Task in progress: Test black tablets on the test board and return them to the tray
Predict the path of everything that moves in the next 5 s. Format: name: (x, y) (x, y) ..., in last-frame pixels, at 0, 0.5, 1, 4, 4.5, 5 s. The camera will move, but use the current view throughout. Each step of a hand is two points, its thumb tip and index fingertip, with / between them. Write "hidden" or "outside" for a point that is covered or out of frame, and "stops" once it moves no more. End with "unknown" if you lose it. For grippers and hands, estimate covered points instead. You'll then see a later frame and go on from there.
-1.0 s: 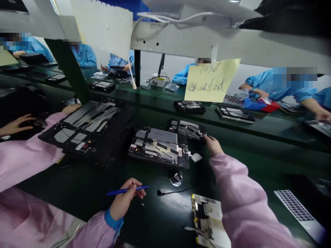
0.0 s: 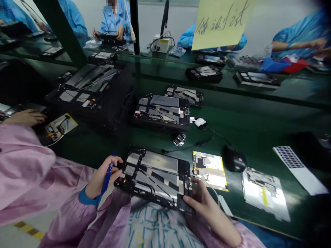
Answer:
black tablet: (155, 178) (156, 172) (154, 169) (166, 174) (156, 166) (173, 155)
blue marker pen: (108, 178) (120, 173) (123, 171) (118, 165) (127, 160) (190, 175)
left hand: (121, 171)/(114, 166) (125, 166)/(124, 166) (128, 165)/(126, 164) (133, 157)/(125, 155) (134, 153)/(129, 151) (190, 170)/(192, 174)
right hand: (184, 193)/(187, 180) (181, 176)/(187, 164) (168, 172)/(166, 163) (197, 174)/(185, 166) (207, 178)/(203, 164) (214, 177)/(210, 167)

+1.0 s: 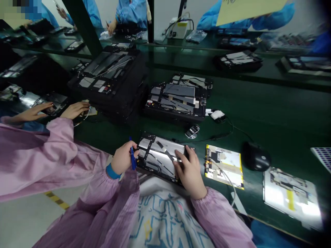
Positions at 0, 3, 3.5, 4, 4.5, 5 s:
black tablet: (163, 157) (176, 161) (166, 154) (186, 143) stops
blue marker pen: (132, 156) (129, 149) (137, 146) (200, 165) (214, 168) (208, 155)
left hand: (138, 151)/(136, 150) (143, 143)/(135, 141) (144, 140)/(139, 138) (201, 160)/(203, 165) (219, 169)/(218, 166) (208, 151)/(210, 153)
right hand: (176, 161)/(175, 152) (208, 165)/(195, 156) (220, 170)/(216, 156) (228, 170)/(223, 160) (223, 175)/(223, 172) (211, 170)/(214, 157)

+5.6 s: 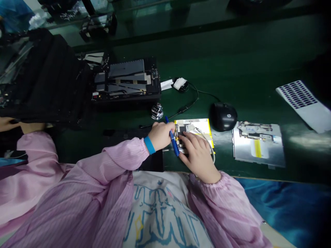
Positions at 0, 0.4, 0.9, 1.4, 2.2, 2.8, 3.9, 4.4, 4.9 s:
black tablet: (132, 136) (132, 136) (132, 136) (132, 136) (132, 136) (132, 136) (126, 154) stops
blue marker pen: (173, 139) (173, 139) (171, 134) (176, 155) (169, 143) (169, 142) (98, 142) (86, 133) (85, 139)
left hand: (169, 134)/(172, 135) (171, 134)/(173, 135) (176, 133)/(171, 131) (173, 151)/(178, 154) (168, 139)/(169, 141) (167, 139)/(168, 140) (104, 136)/(97, 137) (100, 129)/(103, 127) (97, 128)/(102, 132)
right hand: (178, 150)/(179, 136) (177, 150)/(178, 136) (179, 150)/(181, 133) (194, 149)/(197, 130) (183, 148)/(181, 140) (180, 148)/(178, 139) (179, 138)/(182, 128) (180, 133)/(186, 124) (176, 142)/(185, 126)

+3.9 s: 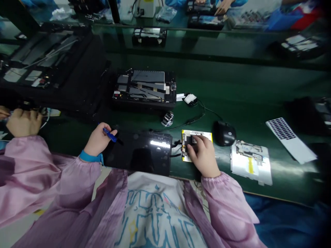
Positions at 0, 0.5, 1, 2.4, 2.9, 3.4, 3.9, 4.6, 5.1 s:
black tablet: (139, 152) (135, 149) (136, 151) (119, 158) (118, 158) (127, 156) (133, 157) (136, 153) (134, 153)
blue marker pen: (111, 136) (101, 126) (98, 131) (101, 130) stops
clear protective film: hidden hidden hidden hidden (126, 156) (135, 167) (149, 182) (134, 172) (162, 143)
left hand: (117, 131)/(110, 131) (116, 123)/(117, 123) (113, 123)/(116, 127) (109, 122)/(115, 129) (108, 122)/(115, 129) (113, 124)/(115, 130) (114, 123)/(116, 129) stops
right hand: (188, 145)/(191, 136) (189, 141)/(195, 133) (189, 147)/(199, 133) (123, 139)/(122, 130) (114, 134)/(115, 136) unknown

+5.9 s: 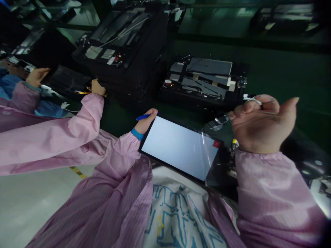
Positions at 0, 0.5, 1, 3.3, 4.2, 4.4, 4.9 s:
blue marker pen: (144, 116) (142, 116) (141, 115) (144, 116) (148, 113) (150, 113) (154, 111)
clear protective film: (216, 148) (182, 146) (183, 147) hidden hidden hidden hidden
white cable with plug: (264, 173) (264, 173) (264, 173) (264, 173) (246, 164) (243, 170) (245, 165)
left hand: (157, 110)/(157, 115) (155, 105)/(157, 115) (152, 103)/(155, 114) (158, 109)/(156, 115) (160, 109)/(157, 110) (162, 111)/(158, 110) (163, 111)/(159, 108)
right hand: (298, 98)/(261, 103) (180, 148)/(187, 122) (199, 164)/(194, 161) (183, 172)/(174, 161) (241, 162)/(237, 164) (237, 167)/(232, 172) (237, 162)/(231, 170)

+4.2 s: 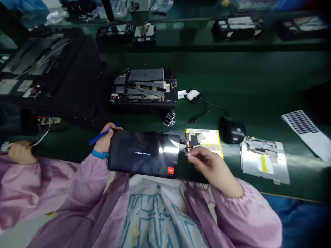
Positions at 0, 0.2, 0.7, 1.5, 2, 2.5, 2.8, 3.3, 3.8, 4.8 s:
black cable with plug: (184, 125) (184, 125) (184, 125) (184, 125) (184, 125) (184, 125) (184, 125) (184, 125) (195, 122) (205, 119)
white cable with plug: (190, 156) (189, 162) (189, 158) (186, 158) (184, 158) (182, 165) (182, 162) (183, 162) (192, 160) (212, 155)
left hand: (112, 129)/(114, 129) (113, 131)/(114, 128) (113, 131)/(114, 127) (113, 132)/(115, 127) (117, 134)/(116, 128) (115, 134)/(116, 131) stops
right hand: (188, 155)/(189, 156) (186, 160)/(187, 165) (186, 156)/(186, 163) (185, 156)/(185, 162) (181, 155)/(181, 160) (182, 166)/(180, 163) (181, 164)/(179, 157) (181, 165)/(178, 159) (194, 130)/(195, 119) (196, 128)/(196, 127)

